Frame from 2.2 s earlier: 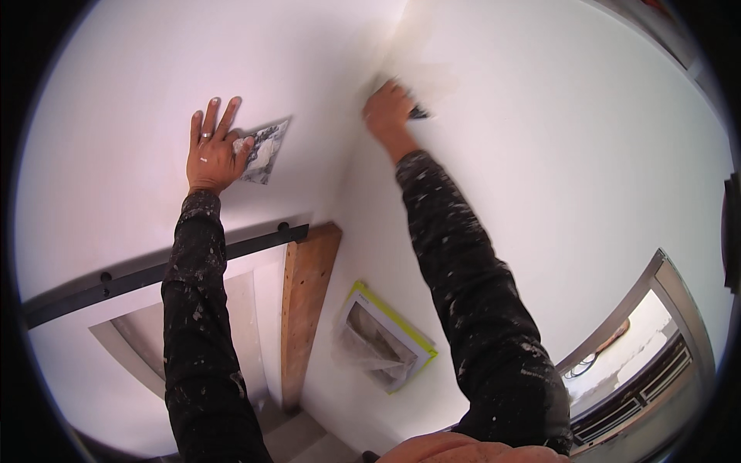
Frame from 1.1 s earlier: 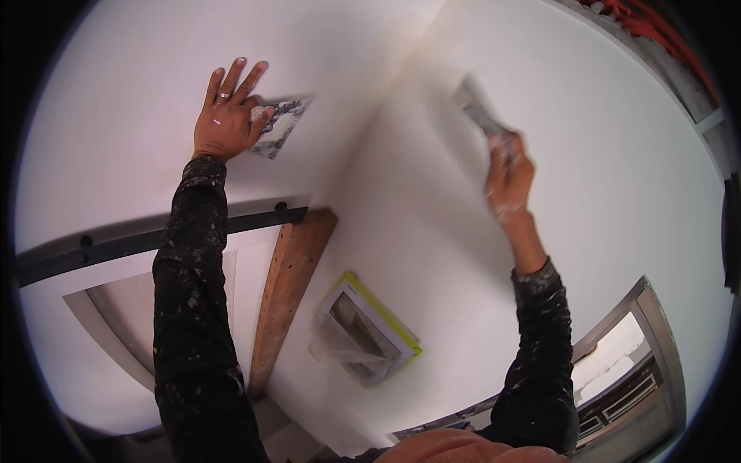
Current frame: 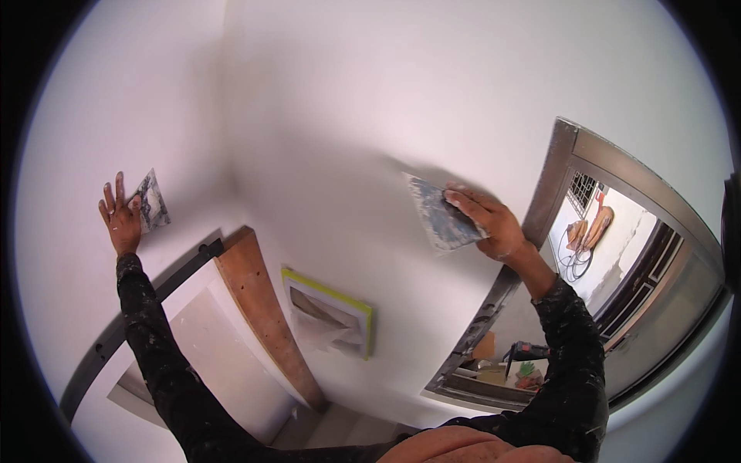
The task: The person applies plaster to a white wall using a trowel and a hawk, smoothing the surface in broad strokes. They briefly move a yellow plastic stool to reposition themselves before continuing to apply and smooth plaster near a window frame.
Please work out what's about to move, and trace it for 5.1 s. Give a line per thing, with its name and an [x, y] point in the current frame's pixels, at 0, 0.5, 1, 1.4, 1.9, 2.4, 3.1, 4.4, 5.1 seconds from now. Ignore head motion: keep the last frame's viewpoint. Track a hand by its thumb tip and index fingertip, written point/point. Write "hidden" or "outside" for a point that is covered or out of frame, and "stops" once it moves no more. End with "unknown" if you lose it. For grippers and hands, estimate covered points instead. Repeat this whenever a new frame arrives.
wide metal putty knife loaded with plaster: [149, 201] [199, 281] [362, 429] [345, 416] [353, 418] [400, 405] [473, 379] [401, 393] [416, 390]
dark-handled blue-grey putty knife: [445, 215] [415, 213] [412, 209] [411, 203] [440, 352] [531, 372] [688, 242] [712, 214] [671, 215]
left hand: [135, 196]/[124, 180] [185, 297]/[187, 285] [351, 421]/[345, 406] [324, 422]/[330, 402] [330, 428]/[337, 409] [390, 411]/[393, 391] [455, 381]/[459, 355] [387, 391]/[389, 369] [398, 386]/[407, 366]
right hand: [467, 228]/[444, 192] [450, 220]/[428, 192] [445, 221]/[422, 194] [427, 220]/[418, 196] [453, 366]/[443, 355] [527, 394]/[532, 384] [678, 260]/[689, 238] [701, 218]/[713, 205] [670, 237]/[672, 214]

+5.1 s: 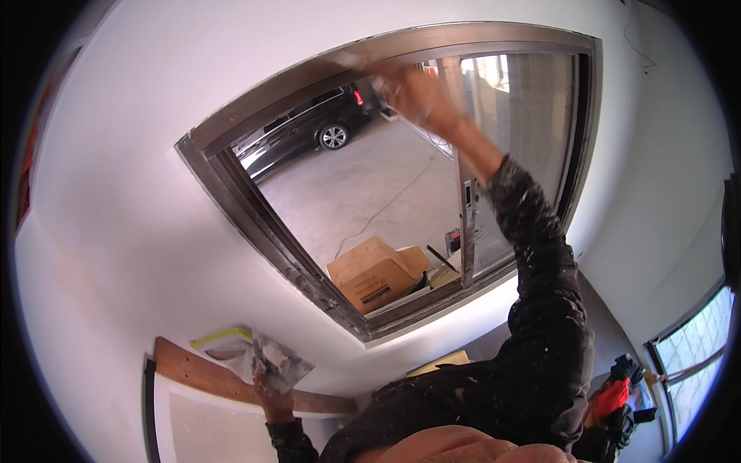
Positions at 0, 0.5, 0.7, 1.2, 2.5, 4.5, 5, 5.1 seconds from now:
wide metal putty knife loaded with plaster: [279, 363] [298, 306] [309, 320] [322, 351] [358, 275] [258, 10] [223, 119] [237, 198]
dark-handled blue-grey putty knife: [361, 69] [325, 313] [343, 311] [389, 319] [393, 280] [497, 221] [446, 6] [427, 30]
left hand: [257, 369]/[263, 351] [291, 326]/[307, 307] [300, 331]/[312, 314] [301, 353]/[309, 334] [351, 275]/[359, 274] outside [171, 122]/[184, 97] [190, 218]/[193, 192]
right hand: [383, 85]/[363, 66] [353, 341]/[328, 356] [368, 331]/[342, 343] [402, 316]/[379, 301] [412, 291]/[390, 285] [511, 222]/[501, 210] [439, 23]/[444, 6] [407, 40]/[412, 17]

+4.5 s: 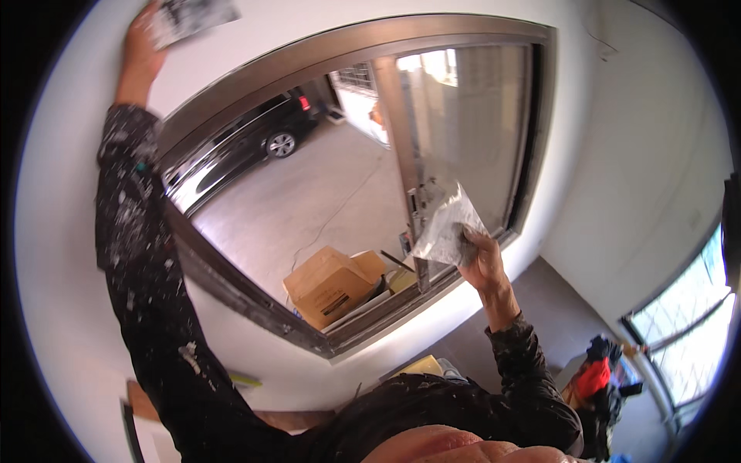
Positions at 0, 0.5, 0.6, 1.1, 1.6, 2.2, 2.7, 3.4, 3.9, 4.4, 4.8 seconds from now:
wide metal putty knife loaded with plaster: [191, 16] [148, 146] [170, 230] [264, 373] [282, 360] [274, 377] [302, 330] [294, 225] [301, 226] [323, 239] [324, 261]
dark-handled blue-grey putty knife: [452, 229] outside [369, 24] [383, 2] [347, 22] [373, 4] [262, 72] [350, 171] [244, 49] [270, 24] outside
left hand: [152, 10]/outside [97, 156]/[110, 125] [126, 257]/[127, 227] [236, 383]/[234, 368] [255, 362]/[253, 348] [252, 381]/[252, 368] [275, 341]/[280, 324] [263, 237]/[270, 211] [276, 239]/[277, 220] [294, 250]/[303, 234] [301, 263]/[306, 248]
right hand: [468, 230]/[456, 217] [381, 14]/outside [345, 36]/[352, 10] [369, 16]/[373, 4] [306, 49]/[310, 14] [374, 15]/outside [317, 68]/[269, 70] [394, 184]/[359, 204] [282, 31]/[249, 49] [317, 5]/[274, 22] outside

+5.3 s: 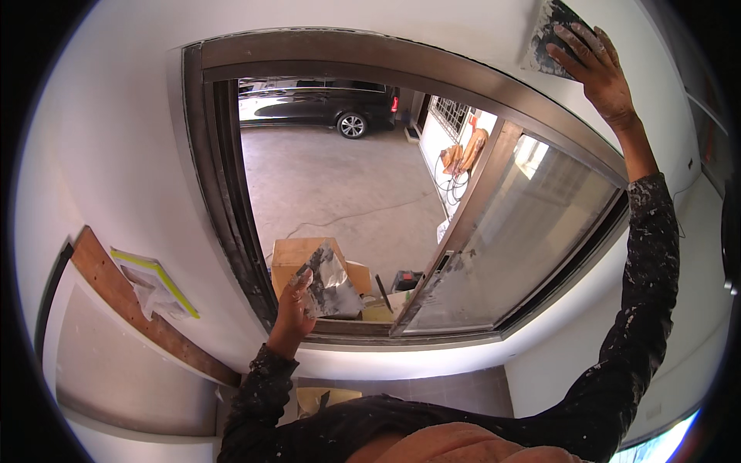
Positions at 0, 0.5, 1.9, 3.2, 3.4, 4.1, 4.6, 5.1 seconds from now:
wide metal putty knife loaded with plaster: [328, 284] [341, 294] [288, 320] [362, 262] [357, 247] [246, 282] [261, 305] [324, 310]
dark-handled blue-grey putty knife: [560, 41] [488, 24] [360, 81] [439, 220] [432, 224] [446, 70] [484, 35] [457, 46]
left hand: [307, 272]/[319, 261] [317, 284]/[329, 275] [269, 312]/[278, 296] [335, 254]/[351, 243] [335, 237]/[348, 220] [222, 281]/[234, 264] [243, 300]/[252, 286] [303, 304]/[316, 288]
right hand: [588, 61]/[542, 37] [507, 38]/[474, 22] [399, 101]/[386, 89] [474, 243]/[471, 212] [448, 258]/[420, 233] [469, 86]/[454, 71] [530, 65]/[500, 34] [501, 40]/[464, 40]

